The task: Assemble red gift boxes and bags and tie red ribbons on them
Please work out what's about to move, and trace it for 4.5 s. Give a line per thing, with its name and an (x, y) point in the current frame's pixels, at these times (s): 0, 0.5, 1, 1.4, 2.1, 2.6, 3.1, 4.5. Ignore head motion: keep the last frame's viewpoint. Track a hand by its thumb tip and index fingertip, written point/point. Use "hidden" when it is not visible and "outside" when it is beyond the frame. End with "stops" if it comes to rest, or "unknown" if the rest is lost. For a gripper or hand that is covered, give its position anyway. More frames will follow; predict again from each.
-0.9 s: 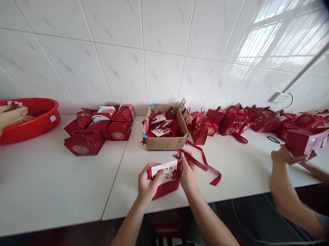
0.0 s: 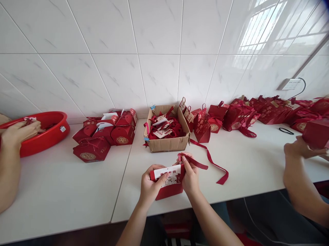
red gift bag with white printed flap: (169, 181) (168, 182) (167, 183) (167, 183) (167, 186) (169, 190) (171, 190) (168, 195)
short red ribbon: (193, 161) (194, 159) (194, 185) (187, 189) (190, 193) (191, 190) (194, 190) (187, 201)
left hand: (168, 172)/(165, 172) (168, 174)/(164, 176) (168, 175)/(164, 176) (167, 177)/(165, 178) (168, 184)/(167, 183) (167, 198)/(167, 189) (169, 192)/(168, 192) (176, 201)/(170, 200)
right hand: (183, 157)/(183, 157) (188, 159)/(186, 158) (180, 178)/(176, 179) (171, 180)/(167, 181) (173, 183)/(175, 177) (171, 190)/(180, 184) (176, 191)/(182, 188) (179, 194)/(175, 192)

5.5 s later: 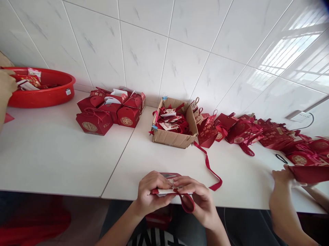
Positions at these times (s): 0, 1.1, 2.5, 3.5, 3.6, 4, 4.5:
red gift bag with white printed flap: (169, 186) (172, 183) (175, 185) (173, 190) (174, 190) (173, 189) (172, 186)
short red ribbon: (187, 202) (187, 188) (180, 177) hidden hidden hidden hidden
left hand: (176, 196)/(171, 191) (175, 191)/(169, 186) (171, 179)/(169, 181) (172, 183)/(170, 184) (172, 184)/(170, 184) (172, 182)/(168, 186) (171, 181)/(168, 184)
right hand: (183, 199)/(179, 194) (175, 194)/(178, 177) (176, 179)/(175, 175) (179, 185)/(176, 187) (179, 184)/(176, 187) (179, 185)/(173, 186) (180, 182)/(174, 184)

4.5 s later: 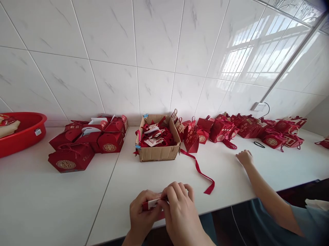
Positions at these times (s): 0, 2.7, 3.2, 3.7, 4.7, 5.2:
red gift bag with white printed flap: (157, 204) (205, 136) stops
red hexagonal gift box with cord handles: (70, 158) (70, 158) (70, 158) (70, 158) (80, 161) (91, 177)
right hand: (169, 197)/(163, 202) (200, 170)/(202, 165) (200, 172)/(201, 167) stops

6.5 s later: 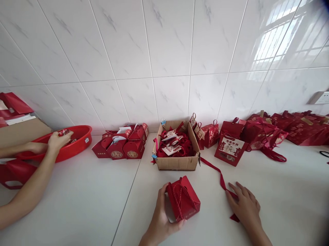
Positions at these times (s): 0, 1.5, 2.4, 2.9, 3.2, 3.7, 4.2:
red hexagonal gift box with cord handles: (182, 200) (181, 207) (178, 207) (177, 207) (178, 208) (179, 208) (173, 205)
left hand: (181, 220)/(170, 185) (160, 194)/(163, 201) (168, 211)/(166, 192) (171, 208)/(171, 192) (164, 201)/(168, 196) (146, 192)/(145, 200) (129, 198)/(122, 209)
right hand: (229, 190)/(229, 184) (229, 190)/(229, 184) (183, 208)/(175, 194) (184, 208)/(177, 207) (200, 210)/(195, 206) (218, 192)/(217, 194) (216, 195)/(214, 200)

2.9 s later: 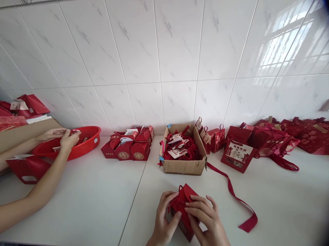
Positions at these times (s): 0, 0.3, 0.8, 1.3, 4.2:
left hand: (179, 211)/(178, 195) (172, 203)/(175, 198) (153, 194)/(152, 202) (137, 198)/(130, 209) (175, 217)/(166, 197)
right hand: (192, 212)/(185, 210) (209, 215)/(204, 211) (226, 198)/(225, 200) (225, 200)/(222, 206) (233, 216)/(229, 210)

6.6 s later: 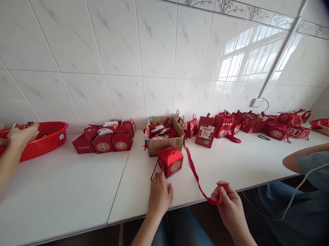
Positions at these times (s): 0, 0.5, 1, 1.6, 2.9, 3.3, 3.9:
long red ribbon: (198, 181) (199, 165) (203, 155) (200, 142) (194, 173) (194, 176) (195, 178)
left hand: (167, 184)/(164, 171) (165, 185)/(163, 173) (163, 156)/(166, 146) (167, 157)/(167, 149) (165, 160)/(171, 156) (169, 162)/(172, 158) (168, 156)/(167, 157)
right hand: (219, 186)/(217, 186) (216, 136)/(211, 144) (214, 107)/(208, 117) (199, 113)/(200, 125) (177, 145)/(186, 149) (177, 151)/(186, 151) (175, 153)/(185, 154)

